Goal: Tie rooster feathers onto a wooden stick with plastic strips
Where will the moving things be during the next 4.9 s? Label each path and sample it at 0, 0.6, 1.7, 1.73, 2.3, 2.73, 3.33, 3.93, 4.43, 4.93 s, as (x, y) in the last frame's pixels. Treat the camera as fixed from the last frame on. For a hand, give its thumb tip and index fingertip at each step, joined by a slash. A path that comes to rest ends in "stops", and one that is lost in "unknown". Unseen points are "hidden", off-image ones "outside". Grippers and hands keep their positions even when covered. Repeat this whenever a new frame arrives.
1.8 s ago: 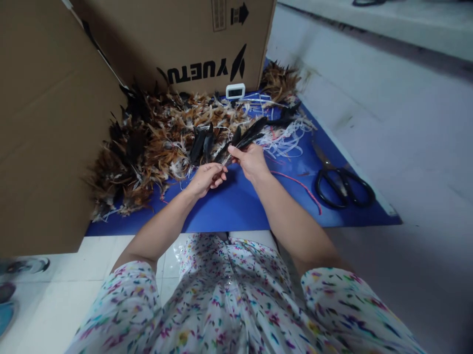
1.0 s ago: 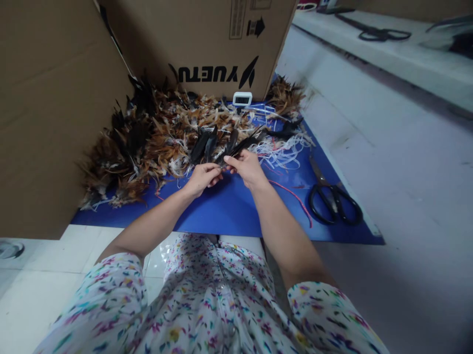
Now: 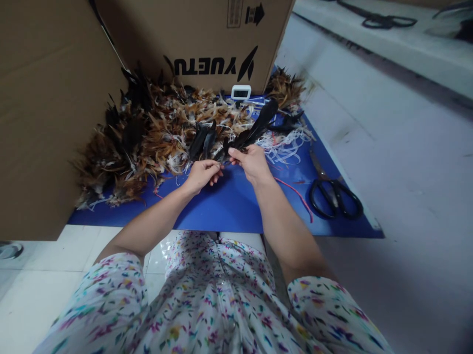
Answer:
bunch of broad black feathers: (255, 129) (249, 120) (253, 118) (255, 117) (289, 110) (324, 103) (234, 128) (228, 136) (209, 137) (209, 137)
small narrow black feather: (221, 154) (225, 150) (227, 149) (227, 149) (224, 150) (225, 149) (219, 152) (216, 156) (230, 146) (228, 146)
left hand: (221, 166)/(224, 169) (222, 163)/(223, 163) (219, 161)/(219, 164) (219, 161)/(219, 164) (211, 153)/(208, 156) (212, 154)/(209, 158) (227, 161)/(224, 169) (230, 169)/(223, 177) (191, 148)/(193, 149) (191, 162)/(188, 157)
right hand: (225, 149)/(231, 154) (234, 145)/(239, 146) (236, 135)/(244, 146) (238, 134)/(245, 146) (269, 134)/(271, 139) (297, 120)/(281, 129) (220, 148)/(221, 155) (213, 158)/(225, 161) (222, 148)/(226, 154) (221, 155)/(222, 159)

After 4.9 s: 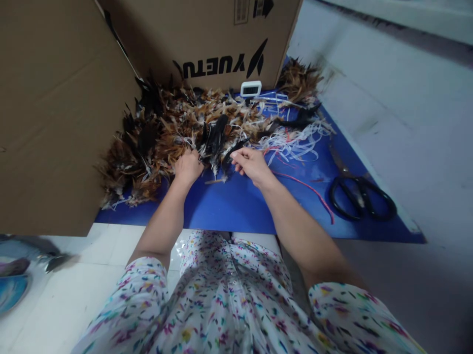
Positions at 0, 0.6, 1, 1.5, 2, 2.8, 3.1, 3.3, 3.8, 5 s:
bunch of curved black feathers: hidden (201, 126) (232, 134) (252, 134) (254, 134) (258, 133) (257, 134) (262, 133) (244, 136) (235, 141)
left hand: (202, 163)/(199, 158) (190, 144)/(193, 151) (215, 154)/(218, 157) (223, 164)/(225, 168) (226, 160)/(226, 163) (220, 159)/(223, 161) (224, 163)/(227, 166) (221, 164)/(224, 167) (219, 156)/(223, 152) (219, 156)/(221, 149)
right hand: (231, 155)/(232, 159) (228, 159)/(229, 165) (224, 153)/(229, 156) (237, 143)/(243, 153) (237, 143)/(242, 153) (243, 141)/(244, 148) (240, 142)/(241, 150) (246, 136)/(248, 146) (229, 149)/(235, 157) (238, 144)/(239, 151)

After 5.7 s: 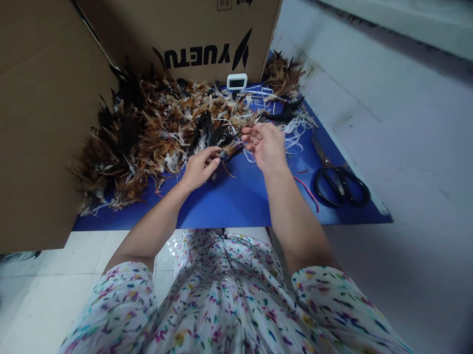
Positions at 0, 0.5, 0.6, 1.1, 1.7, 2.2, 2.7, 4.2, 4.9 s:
white plastic strip: (245, 131) (285, 127) (293, 127) hidden hidden hidden hidden hidden hidden
pile of brown and black feathers: (156, 128) (156, 128) (155, 128) (155, 126) (155, 125) (153, 125) (149, 123) (145, 133) (145, 133)
left hand: (219, 160)/(223, 152) (223, 173)/(226, 164) (215, 167)/(218, 157) (213, 160)/(209, 143) (204, 147)/(202, 138) (227, 147)/(235, 137) (208, 130)/(210, 123) (190, 134)/(194, 132) (206, 142)/(204, 147)

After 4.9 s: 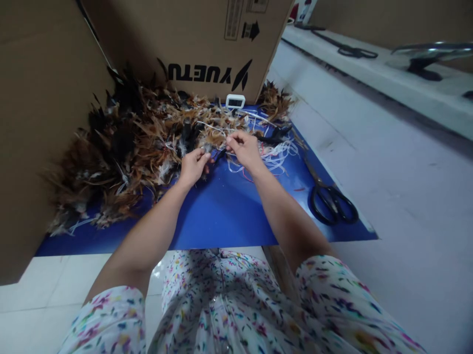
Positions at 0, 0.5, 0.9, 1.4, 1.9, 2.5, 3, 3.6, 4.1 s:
left hand: (209, 155)/(207, 160) (212, 156)/(207, 157) (215, 157)/(210, 160) (210, 154)/(203, 157) (206, 154)/(198, 154) (208, 157)/(202, 159) (207, 156)/(208, 161) (200, 148)/(197, 152) (196, 144)/(192, 147)
right hand: (226, 140)/(225, 143) (212, 156)/(212, 155) (211, 151)/(214, 156) (215, 157)/(213, 158) (215, 157)/(210, 157) (206, 155)/(211, 159) (209, 152)/(212, 157) (219, 152)/(215, 149) (222, 153)/(217, 151)

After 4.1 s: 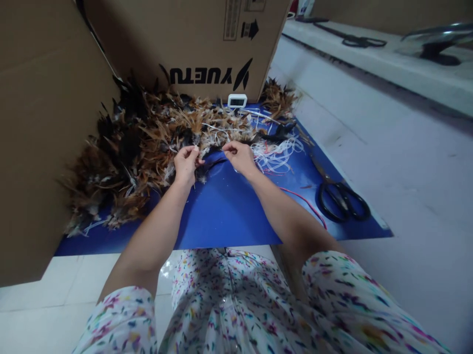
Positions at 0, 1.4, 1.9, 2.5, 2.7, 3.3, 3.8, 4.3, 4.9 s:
slender dark feather: (211, 149) (212, 150) (217, 151) (216, 149) (222, 144) (219, 135) (232, 147) (216, 137) (226, 139)
left hand: (199, 146)/(196, 149) (200, 150)/(196, 150) (212, 153)/(216, 153) (206, 152)/(207, 154) (202, 148)/(202, 151) (214, 149)/(210, 152) (219, 155)/(216, 157) stops
right hand: (226, 153)/(220, 151) (225, 149)/(225, 148) (222, 154)/(221, 154) (225, 150)/(224, 149) (229, 146)/(228, 145) (224, 154)/(221, 153) (223, 154)/(223, 152) (220, 155)/(219, 150) (218, 157)/(218, 155)

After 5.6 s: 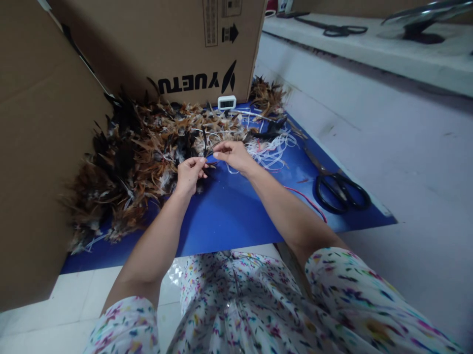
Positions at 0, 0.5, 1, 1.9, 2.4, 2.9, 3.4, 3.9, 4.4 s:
slender dark feather: (205, 141) (211, 141) (210, 144) (206, 158) (216, 143) (226, 147) (227, 150) (207, 145) (201, 144)
small brown feather: hidden hidden hidden hidden (242, 142) (234, 153) (234, 155) (210, 150) (205, 148)
left hand: (209, 156)/(206, 162) (213, 157)/(211, 163) (211, 157)/(207, 163) (199, 151)/(197, 157) (214, 155)/(214, 162) (227, 162)/(227, 172) (231, 167)/(230, 175) (214, 157)/(215, 163) (209, 154)/(211, 161)
right hand: (212, 155)/(213, 152) (205, 154)/(210, 160) (206, 154)/(207, 157) (234, 163)/(234, 163) (237, 150)/(243, 154) (228, 164)/(232, 166) (228, 165)/(233, 169) (210, 198)/(215, 191) (209, 191)/(213, 189)

